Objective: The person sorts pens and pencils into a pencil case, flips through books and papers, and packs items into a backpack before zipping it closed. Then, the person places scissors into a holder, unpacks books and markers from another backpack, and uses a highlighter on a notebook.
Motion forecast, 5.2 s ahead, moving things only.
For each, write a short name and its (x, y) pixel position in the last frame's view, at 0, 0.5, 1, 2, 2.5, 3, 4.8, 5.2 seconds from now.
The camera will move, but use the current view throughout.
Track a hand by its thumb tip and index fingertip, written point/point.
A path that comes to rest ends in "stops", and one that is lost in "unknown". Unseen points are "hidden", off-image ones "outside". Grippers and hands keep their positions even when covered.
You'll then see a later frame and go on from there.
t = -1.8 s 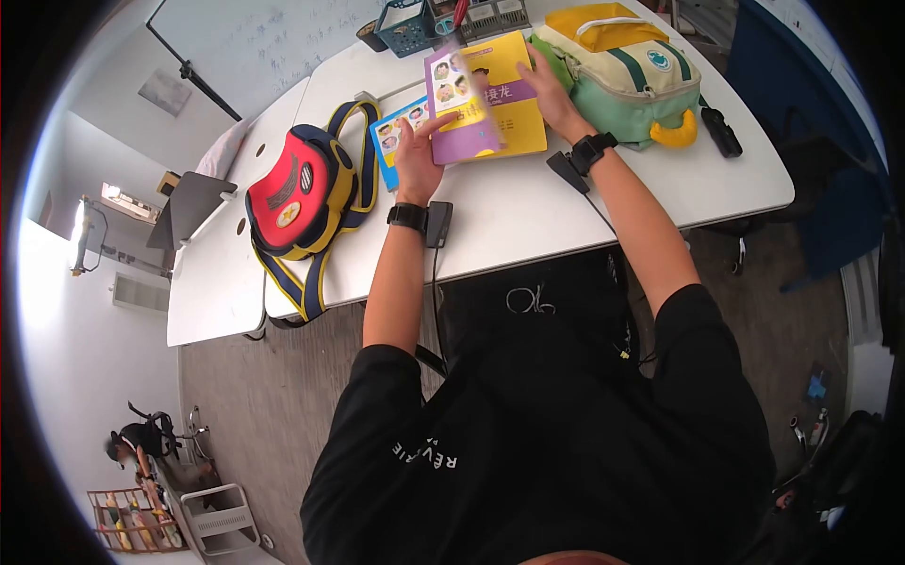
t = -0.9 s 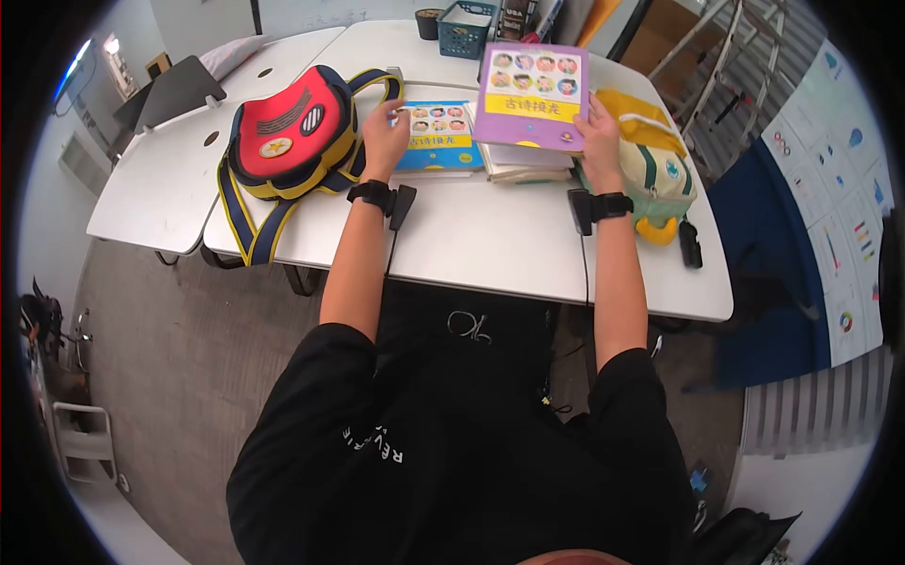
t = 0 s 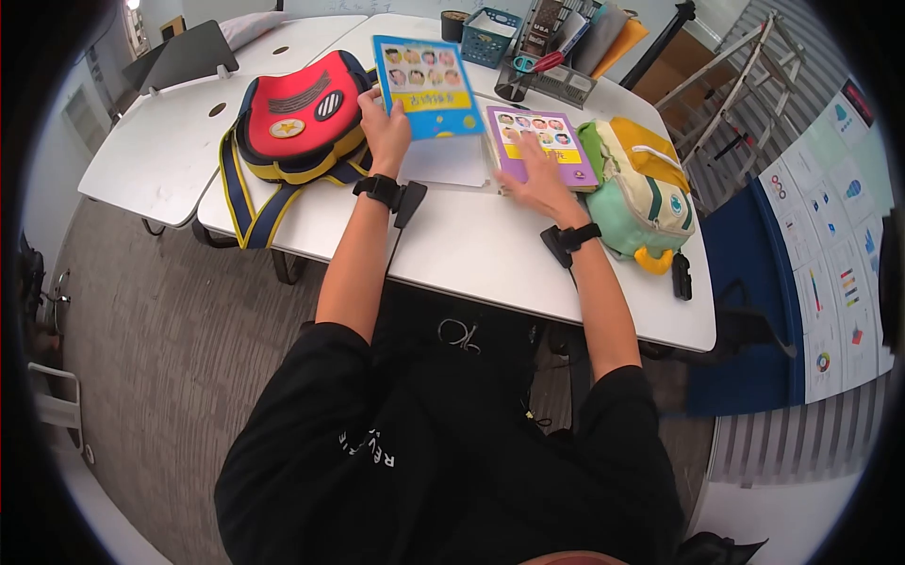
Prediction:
blue illustrated book: (427, 89) (514, 115) (468, 91) (486, 120) (514, 137) stops
left hand: (398, 102)/(381, 93) (474, 128)/(466, 91) (483, 127)/(484, 116) (474, 123)/(479, 116) (473, 132)/(479, 124) stops
right hand: (497, 173)/(512, 134) (542, 145)/(545, 111) (461, 164)/(495, 96) (520, 128)/(526, 108) (557, 150)/(577, 119) (569, 147)/(570, 125) (579, 162)/(587, 125) (571, 148)/(576, 127)

